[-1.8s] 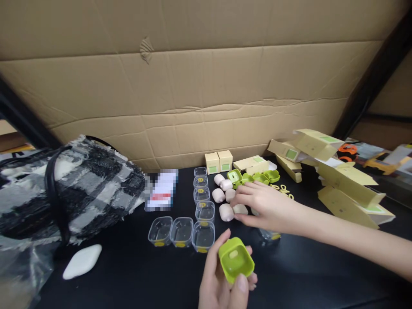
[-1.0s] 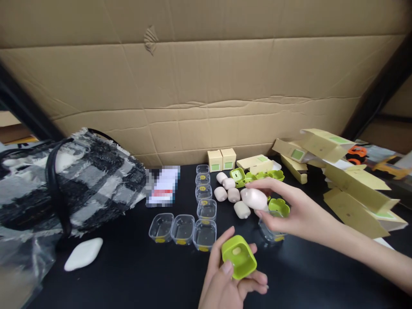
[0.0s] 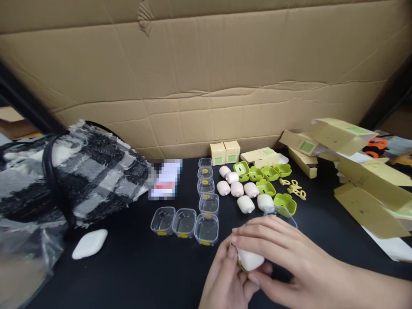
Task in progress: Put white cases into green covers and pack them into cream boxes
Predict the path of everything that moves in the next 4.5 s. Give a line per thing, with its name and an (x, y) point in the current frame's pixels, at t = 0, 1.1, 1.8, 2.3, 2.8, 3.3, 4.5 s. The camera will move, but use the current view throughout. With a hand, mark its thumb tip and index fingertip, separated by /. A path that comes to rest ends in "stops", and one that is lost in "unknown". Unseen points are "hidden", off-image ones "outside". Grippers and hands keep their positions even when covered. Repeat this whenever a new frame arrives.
green cover: (241, 259) (259, 274) (259, 267) (270, 250) (284, 212) (270, 246) (253, 227)
white case: (250, 257) (259, 269) (254, 263) (261, 247) hidden hidden hidden
clear plastic container: (283, 222) (283, 222) (283, 222) (283, 222) (283, 222) (260, 254) (252, 242)
left hand: (237, 245)/(245, 235) (248, 255)/(255, 248) (241, 252)/(251, 241) (234, 248)/(253, 241) (269, 253)/(268, 231) (272, 264)/(240, 219) (248, 242)/(238, 219)
right hand: (252, 272)/(230, 244) (256, 274)/(240, 269) (259, 289)/(233, 259) (273, 277)/(262, 234) (296, 223)/(273, 203) (286, 261)/(253, 233) (249, 152)/(247, 147)

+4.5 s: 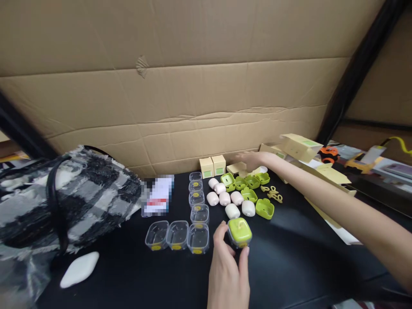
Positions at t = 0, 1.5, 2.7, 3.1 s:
cream box: (243, 167) (227, 224) (223, 226) (226, 228)
left hand: (236, 245)/(227, 225) (241, 261)/(197, 219) (237, 263)/(218, 231) (237, 259)/(225, 238)
right hand: (234, 165)/(232, 161) (248, 254)/(233, 206) (253, 262)/(242, 264) (250, 260)/(237, 241)

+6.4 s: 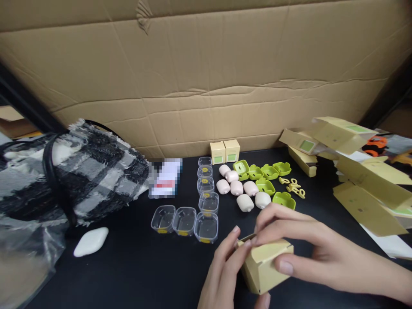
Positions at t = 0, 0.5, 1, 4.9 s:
cream box: (265, 264) (264, 262) (264, 262) (248, 148)
right hand: (273, 268)/(252, 245) (256, 243)/(249, 242) (253, 243)/(245, 234) (288, 187)/(290, 186)

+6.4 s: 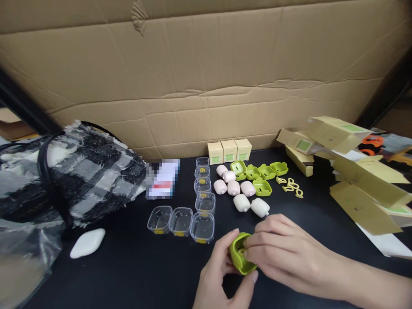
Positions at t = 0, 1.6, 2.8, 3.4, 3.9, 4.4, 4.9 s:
green cover: (243, 253) (252, 258) (267, 275) (268, 278) (246, 261) (240, 255) (235, 249)
yellow loop tab: (243, 251) (253, 252) (261, 271) (260, 272) (242, 256) hidden hidden
white case: (260, 207) (260, 207) (260, 207) (260, 207) (260, 207) (264, 207) (252, 255)
right hand: (257, 257)/(246, 258) (258, 288)/(238, 234) outside/(259, 255) (268, 302)/(260, 256) (260, 285)/(241, 237) (264, 211)/(264, 204) (266, 269)/(250, 256)

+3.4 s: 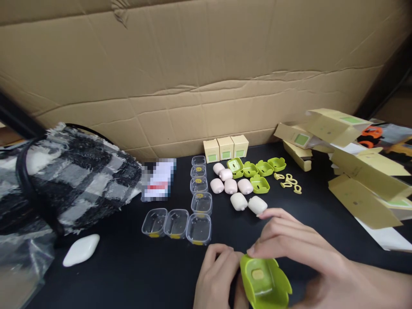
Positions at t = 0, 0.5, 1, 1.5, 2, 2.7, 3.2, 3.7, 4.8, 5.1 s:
green cover: (265, 282) (243, 266) (237, 259) (232, 252) (232, 261) (236, 265) (238, 266) (241, 273) (266, 219) (258, 221)
yellow loop tab: (257, 275) (239, 260) hidden hidden hidden hidden hidden hidden hidden (270, 215)
white case: (257, 205) (257, 205) (261, 206) (247, 261) (247, 268) (251, 278) (253, 279) (255, 281) (255, 225) (252, 233)
clear plastic container: (198, 228) (198, 228) (198, 228) (198, 228) (198, 228) (198, 228) (198, 228) (198, 228) (198, 228) (202, 243)
right hand: (266, 307)/(256, 261) (257, 290)/(236, 241) (262, 210)/(261, 203) (263, 274)/(245, 262) (252, 287)/(233, 260) (247, 294)/(234, 271) (247, 284)/(242, 285) (249, 284)/(237, 285) (266, 235)/(249, 207) (259, 237)/(247, 208)

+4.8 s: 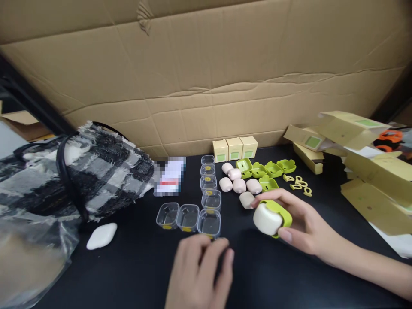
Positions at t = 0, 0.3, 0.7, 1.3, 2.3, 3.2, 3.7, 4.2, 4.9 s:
green cover: (277, 215) (269, 217) (265, 229) (259, 246) (259, 250) (249, 221) (250, 223) (250, 223) hidden
yellow loop tab: hidden (281, 211) (276, 220) (260, 238) (261, 246) (250, 217) (251, 218) (251, 218) hidden
white case: (267, 220) (263, 228) (260, 243) hidden hidden hidden hidden hidden hidden
clear plastic container: (209, 223) (213, 236) (258, 249) (260, 263) (256, 262) (250, 233) (250, 235) (250, 235) hidden
cream box: (378, 175) (378, 175) (378, 175) (378, 175) (378, 175) (385, 174) (374, 172) (360, 169) (234, 190)
left hand: (221, 254)/(229, 245) (214, 246)/(223, 245) (260, 260)/(244, 232) (259, 262)/(242, 228) (257, 265)/(244, 230) (248, 236)/(246, 208) (246, 254)/(248, 225) (255, 252)/(263, 224) (236, 199)/(233, 184)
right hand: (277, 229)/(260, 203) (270, 231)/(257, 204) (265, 248)/(255, 213) (262, 275)/(245, 234) (264, 270)/(243, 236) (392, 190)/(403, 173) unknown

